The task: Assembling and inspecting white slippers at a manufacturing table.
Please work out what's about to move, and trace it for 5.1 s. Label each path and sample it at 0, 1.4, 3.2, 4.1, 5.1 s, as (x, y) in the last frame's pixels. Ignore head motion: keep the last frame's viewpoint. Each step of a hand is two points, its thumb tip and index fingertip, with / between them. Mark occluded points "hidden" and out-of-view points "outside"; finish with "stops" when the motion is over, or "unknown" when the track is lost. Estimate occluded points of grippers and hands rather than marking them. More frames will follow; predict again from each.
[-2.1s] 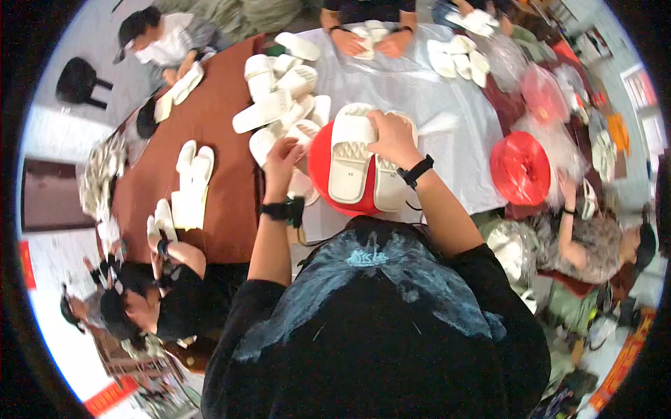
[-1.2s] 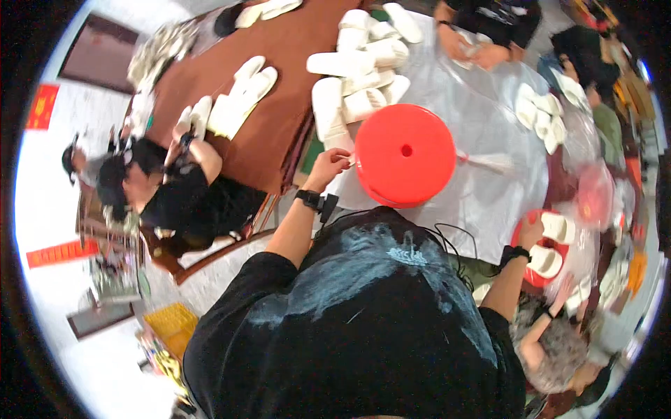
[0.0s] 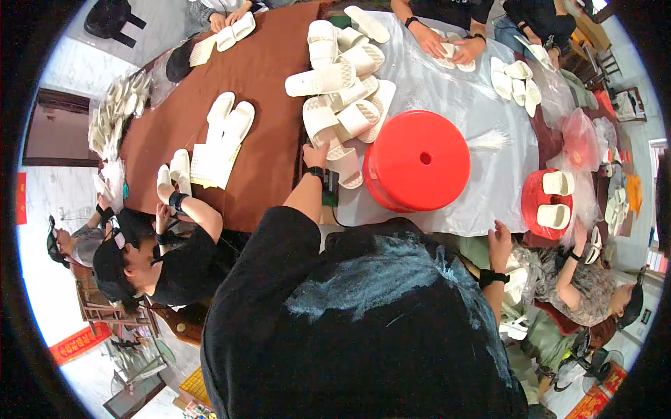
white slipper: (323, 128) (383, 132) (398, 150) (400, 162) (436, 178)
white slipper: (343, 160) (430, 158) (445, 173) (448, 150) (450, 167)
left hand: (329, 142)/(312, 145) (358, 148)/(351, 141) (436, 149)/(447, 131) (438, 140)/(443, 132) (413, 145)/(421, 158)
right hand: (490, 233)/(496, 223) (476, 163)/(476, 147) (425, 105)/(419, 106) (408, 87)/(401, 80) (473, 181)/(476, 178)

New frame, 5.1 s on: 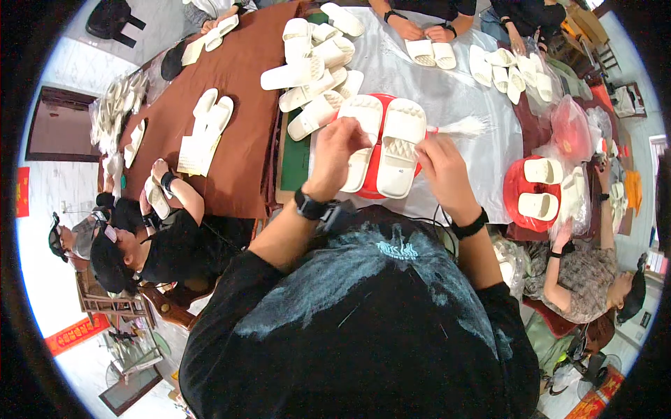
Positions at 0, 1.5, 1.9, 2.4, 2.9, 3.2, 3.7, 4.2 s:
thin white plastic tie: (390, 137) (369, 143) (360, 126) (373, 121) (391, 117) (401, 128) (402, 128) (401, 118)
left hand: (354, 121)/(363, 133) (350, 136)/(344, 140) (337, 105)/(328, 108) (357, 97)/(352, 96) (388, 92)/(387, 92) (416, 104)/(415, 102) (419, 112)/(417, 107) (414, 95)/(408, 93)
right hand: (418, 155)/(422, 152) (388, 160)/(392, 160) (387, 155)/(393, 156) (388, 159)/(390, 157) (388, 161)/(391, 159) (388, 159)/(390, 156) (387, 156)/(388, 152) (392, 158)/(387, 149)

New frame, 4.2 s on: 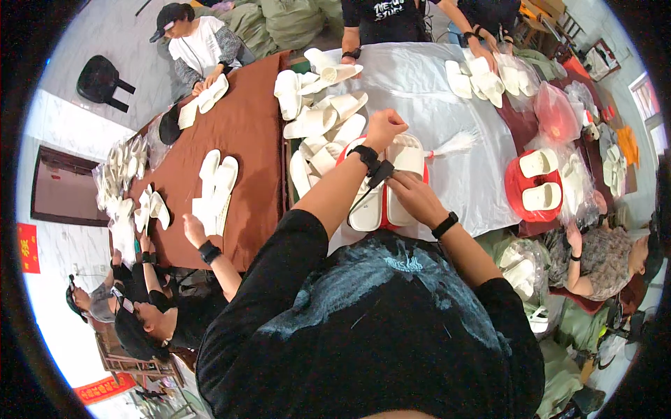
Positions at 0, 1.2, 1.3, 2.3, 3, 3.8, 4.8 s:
thin white plastic tie: (398, 152) (373, 142) (375, 140) (391, 145) stops
left hand: (405, 128)/(399, 127) (370, 137)/(370, 140) (370, 136)/(370, 139) (386, 147)/(384, 147) (389, 150)/(387, 149) (387, 151)/(386, 150) (389, 146)/(387, 144)
right hand: (398, 191)/(392, 185) (381, 144)/(382, 141) (382, 143)/(383, 140) (399, 136)/(396, 136) (393, 142)/(393, 141) stops

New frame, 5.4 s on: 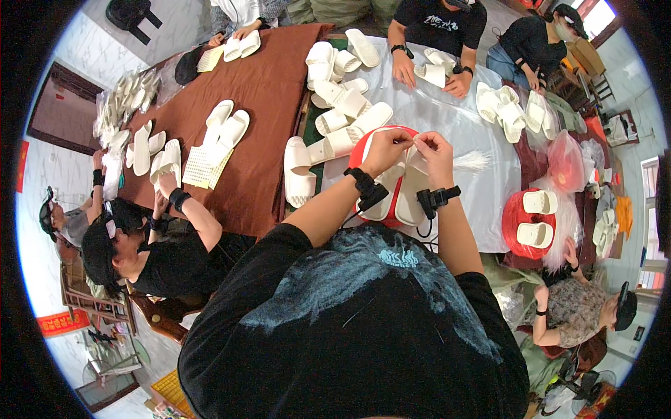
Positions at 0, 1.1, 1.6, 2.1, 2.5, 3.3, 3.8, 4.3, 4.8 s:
white slipper: (381, 189) (381, 189) (381, 189) (381, 189) (381, 189) (455, 171) (546, 205) (538, 226) (538, 226)
white slipper: (413, 186) (413, 186) (413, 186) (413, 186) (413, 186) (468, 199) (564, 225) (547, 220) (547, 220)
thin white plastic tie: (413, 141) (411, 144) (412, 143) (418, 141) (414, 144) (493, 169) hidden hidden hidden
left hand: (411, 145)/(410, 142) (409, 145)/(409, 142) (407, 143)/(407, 141) (413, 146)/(413, 142) (414, 147)/(413, 144) (346, 139)/(347, 130) (293, 193)/(292, 186) (302, 195)/(286, 196) (306, 190)/(292, 191)
right hand: (417, 140)/(419, 141) (415, 142)/(415, 142) (417, 140)/(418, 139) (421, 139)/(422, 138) (417, 140)/(418, 140) (505, 160)/(506, 161) (568, 228)/(570, 228) (492, 235)/(499, 229) (489, 228)/(493, 221)

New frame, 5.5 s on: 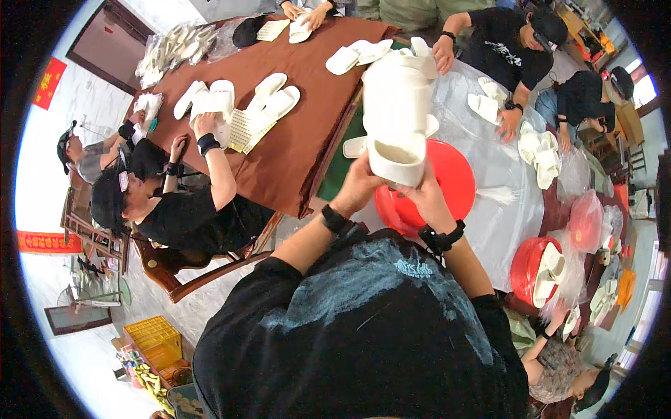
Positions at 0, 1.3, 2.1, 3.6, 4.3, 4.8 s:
white slipper: (396, 105) (397, 157) (401, 150) (421, 181) stops
white slipper: (397, 157) (468, 221) (445, 196) (444, 194) (444, 200) (451, 199)
left hand: (393, 179)/(392, 151) (366, 134)/(371, 122) (377, 112)/(378, 108) (441, 173)/(454, 144) (434, 187)/(451, 161) (443, 185)/(459, 161)
right hand: (400, 185)/(407, 153) (514, 219)/(517, 209) (475, 190)/(479, 178) (479, 225)/(479, 221) (451, 185)/(449, 186) (453, 199)/(453, 197)

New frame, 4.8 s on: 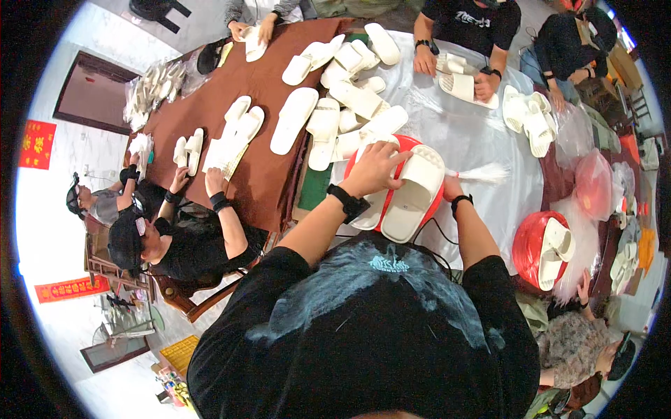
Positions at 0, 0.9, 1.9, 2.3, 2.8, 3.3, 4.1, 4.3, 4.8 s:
bundle of white plastic ties: (481, 174) (456, 157) (457, 173) (458, 196) stops
left hand: (399, 182)/(410, 153) (414, 147)/(418, 125) (441, 146)/(441, 145) (435, 99)/(439, 101) (384, 177)/(390, 175) (356, 196)/(357, 192) (303, 122)/(304, 127) (319, 132)/(312, 130) (293, 124)/(304, 119)
right hand: (431, 183)/(431, 181) (472, 138)/(470, 141) (484, 146)/(482, 146) (476, 151)/(479, 139) (425, 197)/(422, 189) (472, 192)/(463, 185) (481, 247)/(465, 252) (480, 266)/(463, 268) (476, 249)/(459, 250)

